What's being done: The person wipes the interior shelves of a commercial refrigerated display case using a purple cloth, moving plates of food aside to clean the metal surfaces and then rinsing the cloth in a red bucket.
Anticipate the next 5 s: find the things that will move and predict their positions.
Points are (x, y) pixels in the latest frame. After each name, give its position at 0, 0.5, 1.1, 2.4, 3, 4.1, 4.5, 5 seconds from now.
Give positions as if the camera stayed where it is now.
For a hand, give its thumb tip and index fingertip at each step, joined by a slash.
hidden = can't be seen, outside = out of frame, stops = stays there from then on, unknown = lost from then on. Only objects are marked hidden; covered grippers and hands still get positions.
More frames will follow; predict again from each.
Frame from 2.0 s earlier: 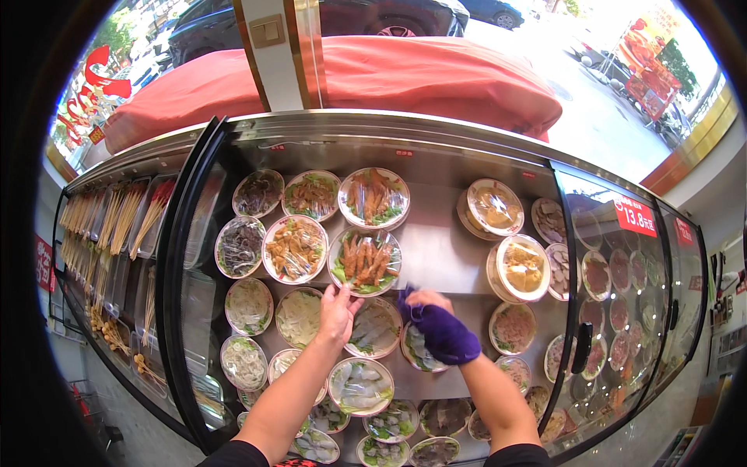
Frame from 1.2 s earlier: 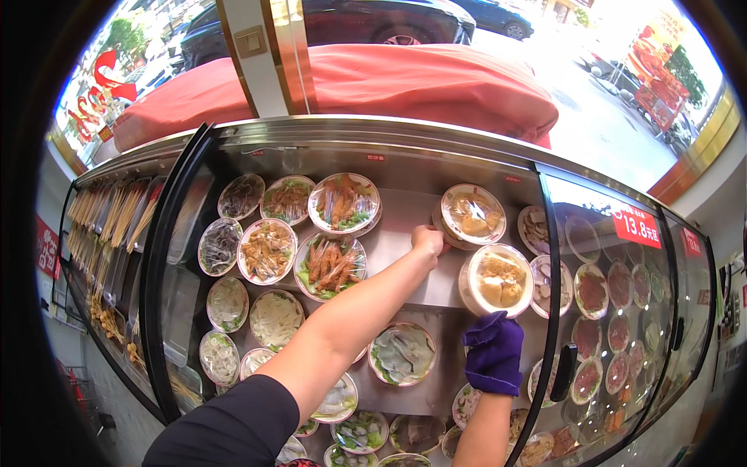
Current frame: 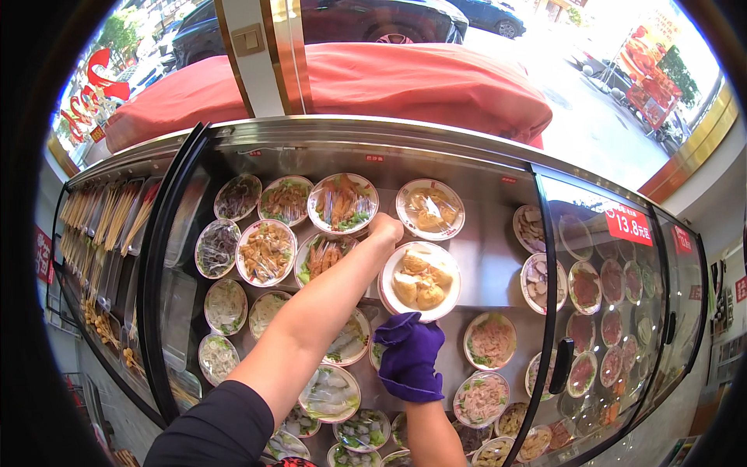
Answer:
purple cloth: (410, 356) (446, 359) (480, 232) outside (427, 400) (395, 439) (451, 329) (406, 323)
plate of grey fish slices: (401, 352) (401, 352) (401, 352) (401, 352) (401, 352) (368, 466) stops
left hand: (396, 226)/(392, 227) (391, 234)/(390, 232) (296, 379)/(296, 370) (404, 391)/(399, 384) (379, 370)/(377, 364) (347, 459)/(349, 453) (313, 376)/(311, 366) (315, 343)/(316, 342)
right hand: (397, 324)/(398, 317) (428, 339)/(427, 333) (479, 207)/(486, 197) (436, 466)/(446, 445) (430, 380)/(448, 367) (416, 412)/(418, 406) (483, 317)/(482, 312) (392, 306)/(404, 303)

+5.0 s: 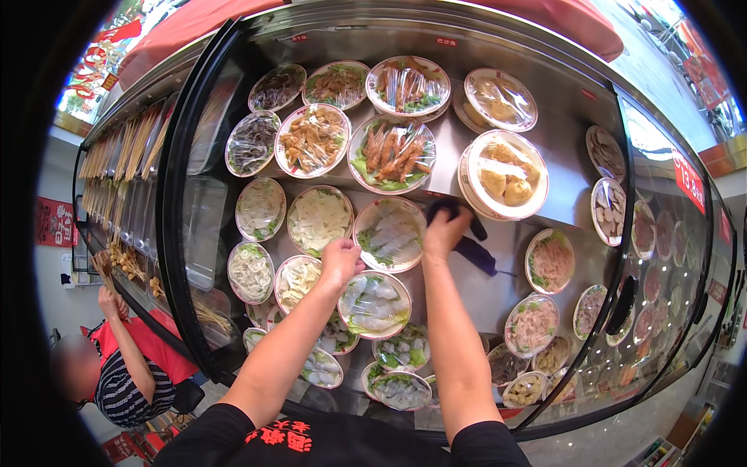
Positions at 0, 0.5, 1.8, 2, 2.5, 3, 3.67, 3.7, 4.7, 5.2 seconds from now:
purple cloth: (460, 229) (473, 236) (397, 231) (454, 241) (430, 238) stops
plate of white fish strips with lettuce: (390, 235) (327, 230) (304, 266) (322, 264) (326, 274) (382, 308) (344, 354) (340, 356) (322, 369) (418, 351)
left hand: (358, 247)/(358, 246) (302, 251)/(305, 247) (283, 284)/(287, 277) (296, 284)/(299, 279) (297, 293)/(302, 288) (342, 313)/(347, 306) (302, 336)/(306, 332) (299, 339)/(303, 335) (292, 356)/(299, 354) (328, 341)/(333, 340)
right hand: (447, 208)/(459, 206) (490, 223)/(516, 223) (428, 213)/(445, 205) (489, 218)/(520, 219) (403, 244)/(411, 221) (436, 300)/(421, 290) (394, 358)/(383, 346) (390, 360)/(379, 349) (354, 372)/(351, 366) (449, 365)/(443, 358)

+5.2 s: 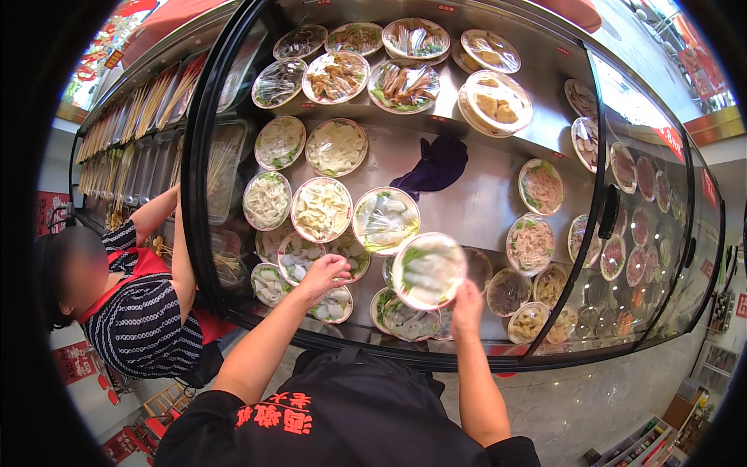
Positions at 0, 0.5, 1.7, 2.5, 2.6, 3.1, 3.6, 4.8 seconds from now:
purple cloth: (437, 166) (437, 166) (427, 170) (438, 170) (437, 172) (412, 236) (403, 233) (497, 389)
plate of white fish strips with lettuce: (430, 271) (476, 228) stops
plate of white fish pieces with lettuce: (386, 221) (391, 218) (361, 245) (341, 208) (346, 201) (378, 175) (441, 171) (515, 256)
left hand: (344, 261)/(347, 263) (363, 240)/(365, 237) (337, 282)/(339, 277) (314, 254)/(317, 250) (316, 246)/(319, 241) (347, 203)/(350, 197) (414, 181)/(416, 178) (453, 366)/(480, 349)
right hand: (460, 284)/(454, 278) (488, 255)/(487, 249) (443, 153)/(463, 144) (427, 165)/(441, 147) (422, 173)/(432, 156) (412, 234)/(414, 218) (400, 247)/(396, 231) (505, 391)/(507, 387)

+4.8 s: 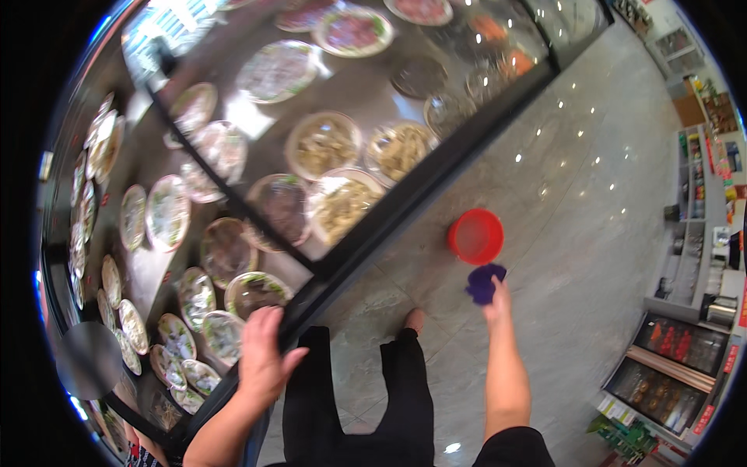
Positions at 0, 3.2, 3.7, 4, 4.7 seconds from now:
purple cloth: (486, 283) (385, 330) (393, 352) (394, 353) (401, 356)
left hand: (296, 354)/(276, 313) (278, 365)/(272, 350) (397, 365)/(396, 368) (399, 377)/(398, 374) (395, 355)/(409, 359)
right hand: (493, 278)/(493, 270) (391, 337)/(392, 337) (390, 372)/(388, 372) (400, 345)/(405, 347) (398, 365)/(405, 361)

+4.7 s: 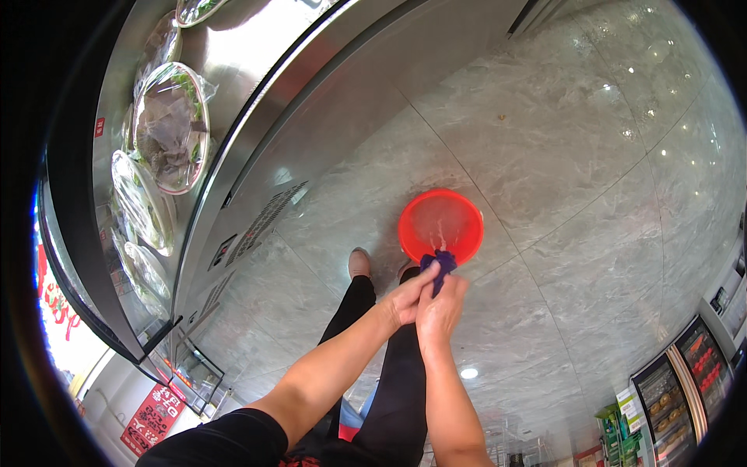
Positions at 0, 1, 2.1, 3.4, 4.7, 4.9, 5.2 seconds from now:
purple cloth: (438, 269) (440, 287) (456, 316) (429, 415) hidden hidden hidden
left hand: (429, 264)/(449, 275) (450, 292)/(456, 300) (458, 342)/(448, 324) (442, 448)/(410, 410) unknown
right hand: (429, 282)/(443, 278) (446, 253)/(447, 259) (468, 273)/(452, 288) (477, 386)/(441, 398) unknown

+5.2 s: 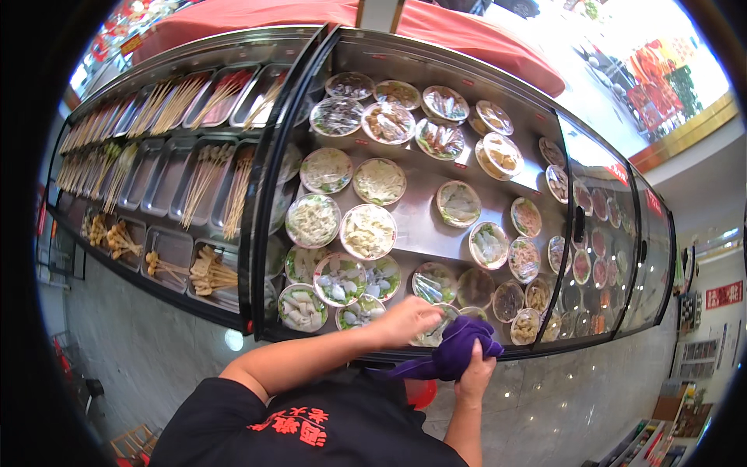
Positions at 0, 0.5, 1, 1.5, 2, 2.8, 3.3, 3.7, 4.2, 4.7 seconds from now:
purple cloth: (455, 350) (437, 323) (438, 305) (441, 206) (424, 190) (421, 193) (406, 222) (450, 216) (431, 238) (408, 235)
plate of white fish pieces with lettuce: (458, 203) (454, 201) (480, 202) stops
plate of pale yellow slices with lettuce: (379, 182) (379, 182) (379, 182) (379, 182) (370, 179) (340, 178) (393, 179) (415, 187) (428, 188) (437, 196)
left hand: (436, 318)/(440, 308) (427, 215)/(426, 214) (455, 210)/(454, 210) (344, 204)/(343, 200) (346, 192)/(346, 190) (303, 199)/(305, 196) (356, 190)/(357, 189) (383, 197)/(383, 195) (400, 193)/(399, 193) (408, 204)/(402, 198)
right hand: (477, 341)/(478, 334) (455, 309)/(443, 306) (451, 295)/(442, 294) (457, 195)/(452, 199) (429, 174)/(432, 183) (426, 183)/(437, 178) (399, 224)/(394, 207) (439, 222)/(450, 207) (422, 205)/(429, 193) (413, 247)/(412, 237)

